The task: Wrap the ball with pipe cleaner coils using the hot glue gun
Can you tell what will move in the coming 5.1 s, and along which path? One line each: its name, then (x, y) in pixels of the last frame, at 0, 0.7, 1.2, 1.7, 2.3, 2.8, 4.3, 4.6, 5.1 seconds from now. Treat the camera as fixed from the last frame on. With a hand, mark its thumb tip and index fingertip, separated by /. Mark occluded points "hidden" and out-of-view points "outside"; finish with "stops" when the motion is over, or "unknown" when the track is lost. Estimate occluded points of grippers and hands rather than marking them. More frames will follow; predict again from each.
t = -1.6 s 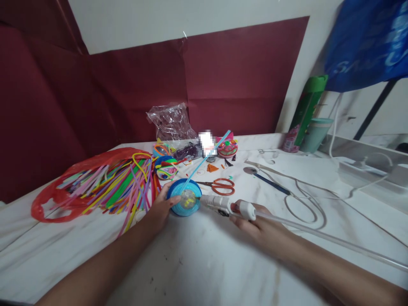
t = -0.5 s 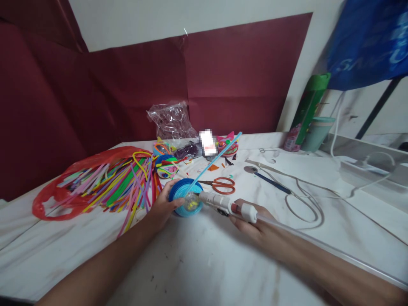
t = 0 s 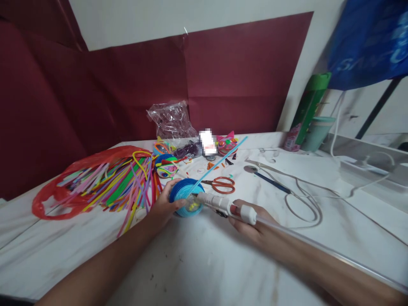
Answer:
white hot glue gun: (227, 206) (230, 203) (243, 188) stops
left hand: (187, 199)/(181, 181) (186, 199)/(182, 182) (180, 192)/(174, 178) (190, 204)/(182, 182) (192, 205)/(184, 181) (194, 203)/(183, 184) (192, 201)/(181, 183) (194, 203)/(182, 184) (190, 199)/(178, 181)
right hand: (231, 217)/(238, 224) (235, 211)/(241, 219) (258, 197)/(255, 195) (208, 200)/(199, 196) (203, 202)/(203, 205) (203, 204)/(203, 204) (205, 204)/(207, 210) (204, 204)/(207, 209) (204, 204)/(209, 212)

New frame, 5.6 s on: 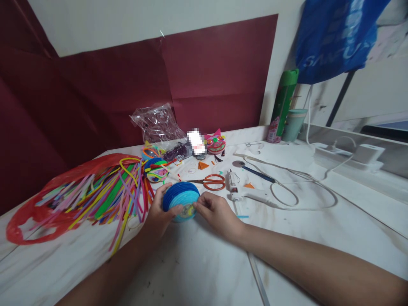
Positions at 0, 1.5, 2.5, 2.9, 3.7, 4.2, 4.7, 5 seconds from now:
ball wrapped in blue pipe cleaner coils: (182, 201) (181, 202) (183, 204) (179, 203) (178, 202) (179, 202) (176, 200) (171, 197)
left hand: (182, 203)/(172, 185) (185, 205)/(170, 188) (190, 209)/(175, 189) (181, 201)/(169, 186) (176, 197)/(169, 188) (178, 198)/(169, 188) (173, 194)/(168, 187) (165, 190)/(164, 186)
right hand: (196, 204)/(203, 211) (196, 207)/(197, 208) (195, 208)/(198, 214) (199, 203)/(197, 203) (198, 207)/(185, 200) (197, 211)/(186, 206) (205, 192)/(199, 186) (212, 179)/(209, 177)

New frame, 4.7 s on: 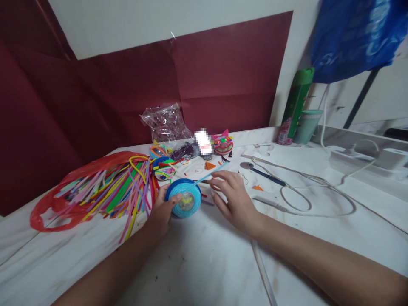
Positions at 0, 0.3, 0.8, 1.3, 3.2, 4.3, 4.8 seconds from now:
ball wrapped in blue pipe cleaner coils: (184, 198) (179, 195) (177, 194) (177, 192) hidden hidden (185, 199)
white hot glue gun: (241, 185) (241, 185) (241, 185) (241, 186) (220, 208) stops
left hand: (181, 192)/(176, 185) (173, 188)/(172, 183) (170, 186)/(171, 183) (166, 185)/(171, 182) unknown
right hand: (213, 191)/(207, 185) (221, 179)/(218, 176) (251, 179)/(247, 181) (255, 202)/(246, 192) (222, 218)/(231, 228) stops

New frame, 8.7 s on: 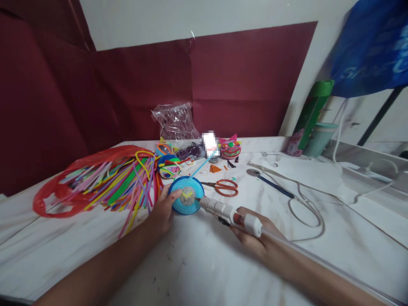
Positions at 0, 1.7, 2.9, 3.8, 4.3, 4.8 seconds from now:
white hot glue gun: (229, 213) (230, 215) (228, 216) (226, 220) (250, 188) (249, 189)
right hand: (235, 225)/(243, 235) (234, 226)/(243, 236) (234, 228)/(244, 239) (233, 229)/(242, 240) (258, 198)/(257, 197) (261, 198)/(261, 197)

